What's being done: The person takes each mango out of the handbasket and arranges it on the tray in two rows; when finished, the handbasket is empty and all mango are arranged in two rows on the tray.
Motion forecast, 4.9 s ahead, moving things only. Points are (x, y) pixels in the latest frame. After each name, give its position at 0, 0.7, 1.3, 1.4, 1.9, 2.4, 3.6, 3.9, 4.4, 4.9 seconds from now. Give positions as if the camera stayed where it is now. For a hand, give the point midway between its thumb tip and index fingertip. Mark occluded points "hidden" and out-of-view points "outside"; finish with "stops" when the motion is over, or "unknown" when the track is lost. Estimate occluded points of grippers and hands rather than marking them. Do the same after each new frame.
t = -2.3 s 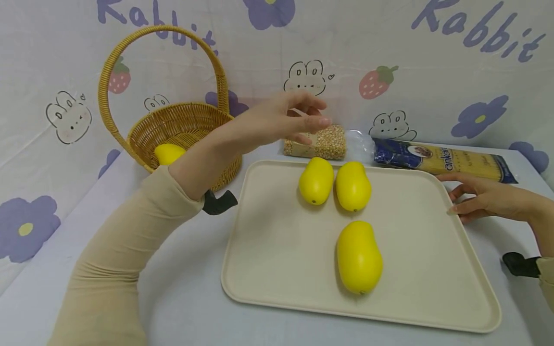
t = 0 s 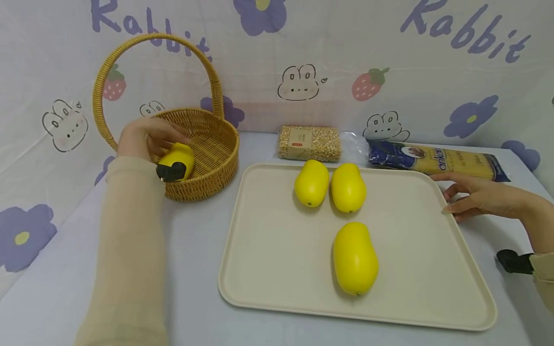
yellow mango: (177, 160) (186, 165) (191, 165) (195, 162) (208, 141) (238, 119) (303, 195) (311, 219) (315, 243) (316, 246)
left hand: (204, 140) (214, 158) (215, 162) (217, 159) (226, 135) (249, 111) (310, 174) (315, 196) (318, 217) (317, 221)

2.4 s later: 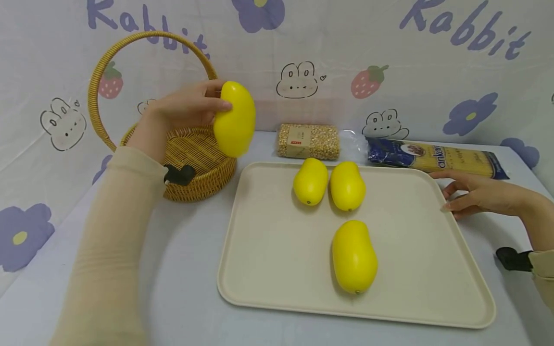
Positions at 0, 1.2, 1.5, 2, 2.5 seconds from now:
yellow mango: (235, 119) (300, 196) (308, 220) (313, 242) (313, 246)
left hand: (248, 109) (308, 172) (314, 194) (317, 216) (316, 220)

